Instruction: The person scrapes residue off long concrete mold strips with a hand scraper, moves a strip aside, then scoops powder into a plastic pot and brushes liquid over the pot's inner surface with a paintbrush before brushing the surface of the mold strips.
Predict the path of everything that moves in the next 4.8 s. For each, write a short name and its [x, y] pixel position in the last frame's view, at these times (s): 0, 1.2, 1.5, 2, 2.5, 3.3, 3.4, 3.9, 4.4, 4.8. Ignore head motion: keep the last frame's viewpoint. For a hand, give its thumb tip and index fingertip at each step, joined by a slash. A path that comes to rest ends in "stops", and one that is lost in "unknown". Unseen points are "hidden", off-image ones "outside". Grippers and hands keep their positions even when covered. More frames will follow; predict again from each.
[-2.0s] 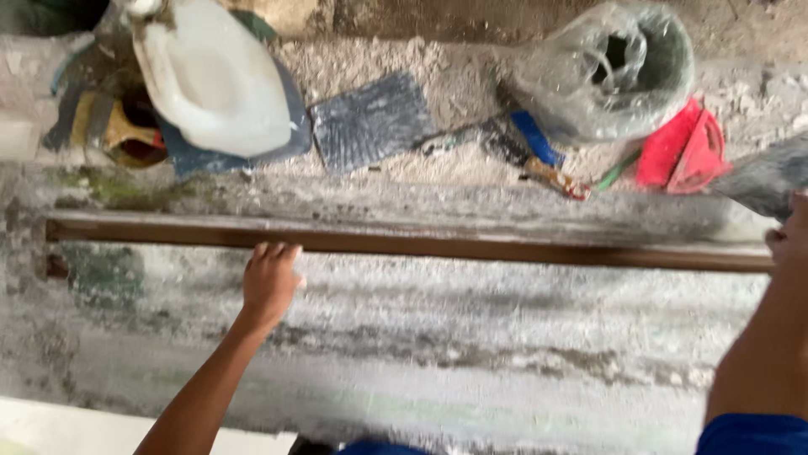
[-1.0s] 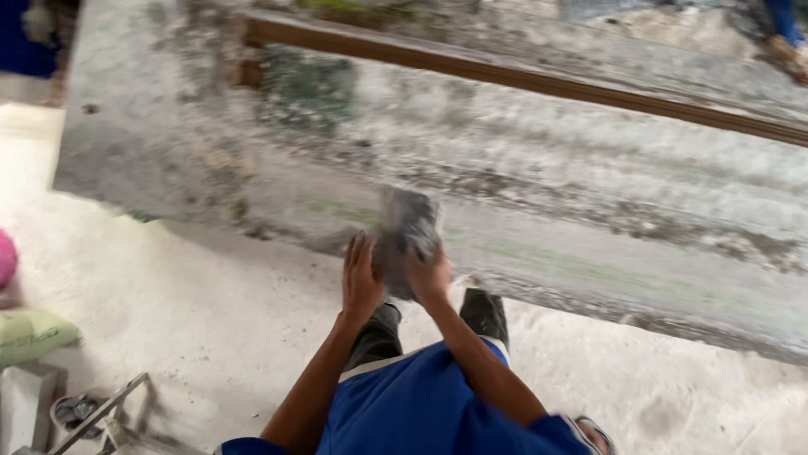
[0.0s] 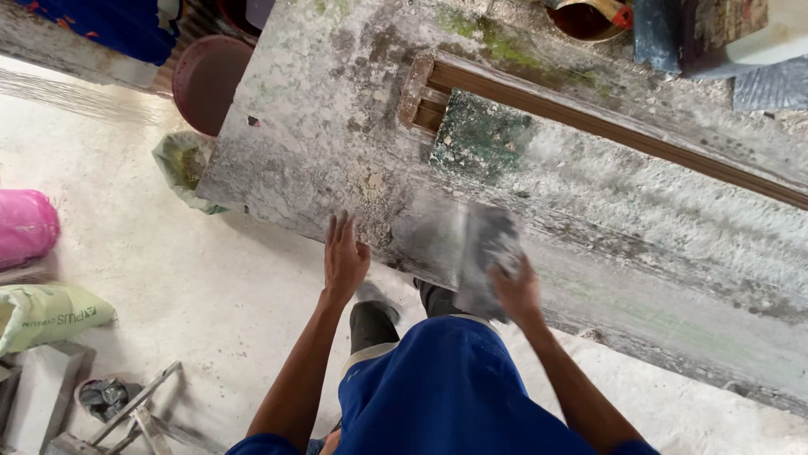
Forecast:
flat grey metal scraper: [487, 259] [367, 160] [441, 208] [222, 155] [351, 219] [588, 284] [475, 273] outside outside [718, 372]
left hand: [357, 242]/[353, 214] [300, 215]/[291, 186] [281, 202]/[267, 171] [196, 166]/[191, 164] [237, 241]/[246, 257] [312, 266]/[304, 260] [344, 265]/[334, 258] [444, 305]/[436, 293] [545, 374]/[531, 357] [655, 377]/[641, 357]
right hand: [486, 256]/[493, 242] [363, 160]/[382, 127] [441, 216]/[453, 205] [221, 160]/[254, 143] [338, 263]/[352, 225] [565, 307]/[586, 287] [476, 319]/[473, 285] [774, 385]/[795, 387] outside [706, 380]/[725, 355]

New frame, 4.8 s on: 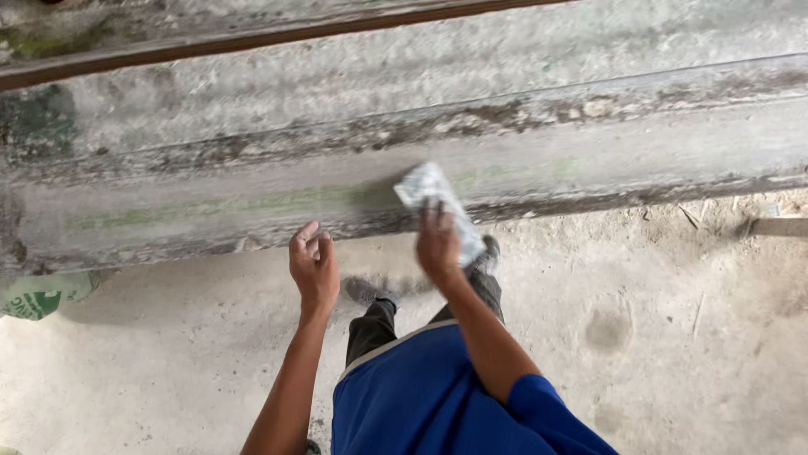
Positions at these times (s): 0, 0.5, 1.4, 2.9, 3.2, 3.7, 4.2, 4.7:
flat grey metal scraper: [438, 210] [605, 136] [560, 192] outside outside outside [678, 146] [417, 175]
left hand: [323, 238]/[313, 227] [460, 203]/[437, 192] [497, 163]/[474, 150] [648, 126]/[622, 113] [637, 132]/[609, 121] [586, 167]/[564, 157] [509, 187]/[507, 198] [363, 255]/[381, 274]
right hand: [436, 223]/[432, 191] [588, 168]/[604, 131] [561, 206]/[569, 178] outside outside outside [687, 150]/[692, 136] [422, 168]/[427, 137]

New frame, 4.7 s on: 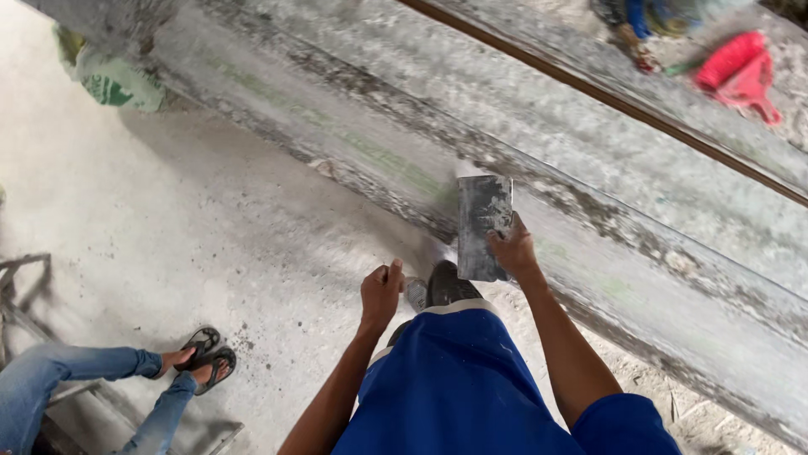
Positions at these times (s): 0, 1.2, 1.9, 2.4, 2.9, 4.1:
flat grey metal scraper: [485, 227] [283, 62] [270, 68] [230, 35] outside outside
left hand: [399, 262]/[401, 287] [173, 109]/[181, 110] [108, 35]/[120, 40] [92, 39]/[103, 46] [65, 80]/[77, 86] [53, 76]/[76, 97]
right hand: [494, 225]/[515, 203] [271, 58]/[296, 31] [244, 52]/[285, 40] [201, 19]/[232, 7] outside outside

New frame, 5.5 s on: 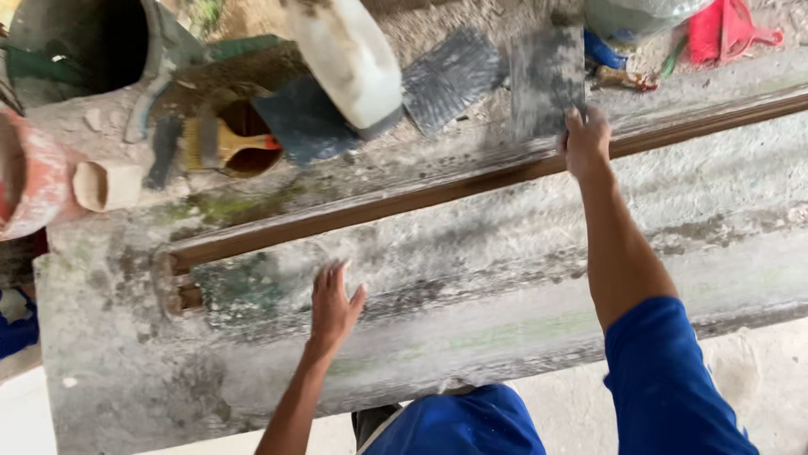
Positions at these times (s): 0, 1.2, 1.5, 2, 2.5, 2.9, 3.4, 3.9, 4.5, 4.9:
long green mold strip with grey crusted back: [555, 221] [648, 307] [651, 313] [637, 319] [630, 297] [529, 290] [482, 309] [459, 323] [540, 351] [540, 351]
left hand: [363, 287]/[346, 260] [351, 340]/[340, 320] [362, 353]/[355, 335] [361, 360]/[360, 345] [361, 377]/[367, 368] [369, 378]/[366, 376] [256, 368]/[231, 370] [263, 361]/[264, 362] outside [178, 446]/[184, 447]
right hand: [567, 99]/[566, 99] [657, 316]/[644, 324] [672, 316]/[651, 329] [657, 314]/[647, 328] [662, 299]/[672, 309] [548, 269]/[578, 247] [412, 338]/[426, 299] [378, 363]/[396, 329] [279, 336]/[314, 299] [292, 280]/[303, 290]

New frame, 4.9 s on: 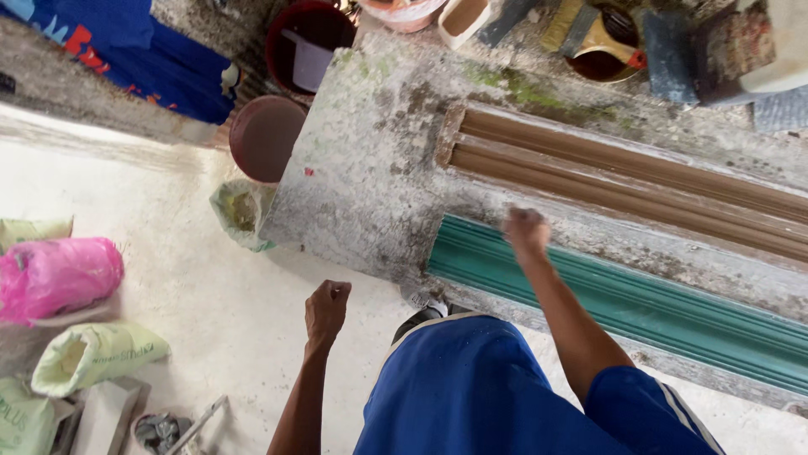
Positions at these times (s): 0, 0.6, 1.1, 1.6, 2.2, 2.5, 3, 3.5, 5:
long green mold strip with grey crusted back: [682, 322] [682, 322] [682, 322] [682, 322] [682, 322] [682, 322] [682, 322] [682, 322] [697, 368]
long brown mold strip: [669, 190] [702, 218] [694, 261] [720, 260] [710, 258] [699, 252] [708, 260] [702, 259] [701, 234]
left hand: [347, 286]/[343, 290] [424, 199]/[410, 189] [393, 169]/[381, 177] [412, 171]/[406, 179] [417, 165]/[406, 175] [411, 158]/[404, 165] [411, 169]/[408, 171] [418, 172]/[414, 180] [431, 277]/[421, 266]
right hand: [510, 204]/[508, 218] [649, 218]/[633, 224] [603, 251]/[585, 260] [626, 251]/[607, 256] [640, 248]/[617, 249] [623, 249]/[599, 250] [623, 247]/[603, 245] [615, 250]/[608, 247] [547, 323]/[554, 344]

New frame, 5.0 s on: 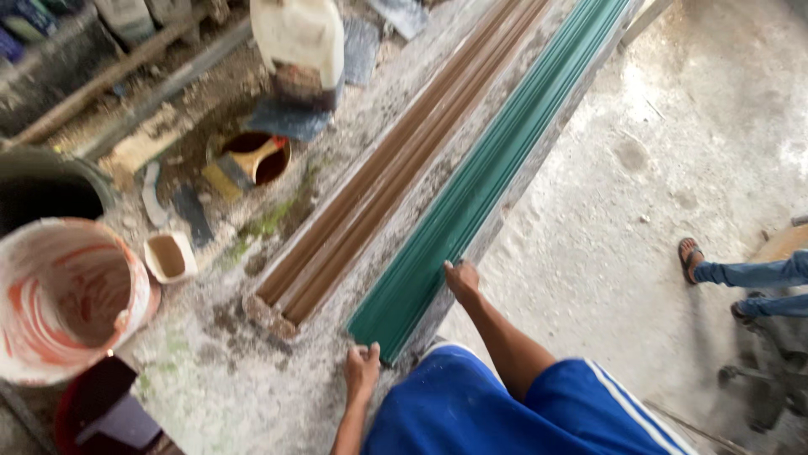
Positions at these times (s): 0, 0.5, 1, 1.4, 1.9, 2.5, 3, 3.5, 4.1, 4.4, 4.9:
long green mold strip with grey crusted back: [492, 164] [490, 141] [377, 261] stops
orange plastic pot with white residue: [69, 301] [69, 301] [69, 301] [43, 291] outside outside outside outside outside outside outside
left hand: [377, 339]/[366, 344] [347, 348]/[350, 361] [120, 340]/[140, 339] [113, 331]/[75, 342] outside outside outside outside outside outside outside
right hand: [440, 253]/[460, 253] [449, 248]/[454, 259] [434, 269]/[438, 256] [468, 330]/[475, 318] [316, 374]/[296, 369] outside outside outside outside outside outside

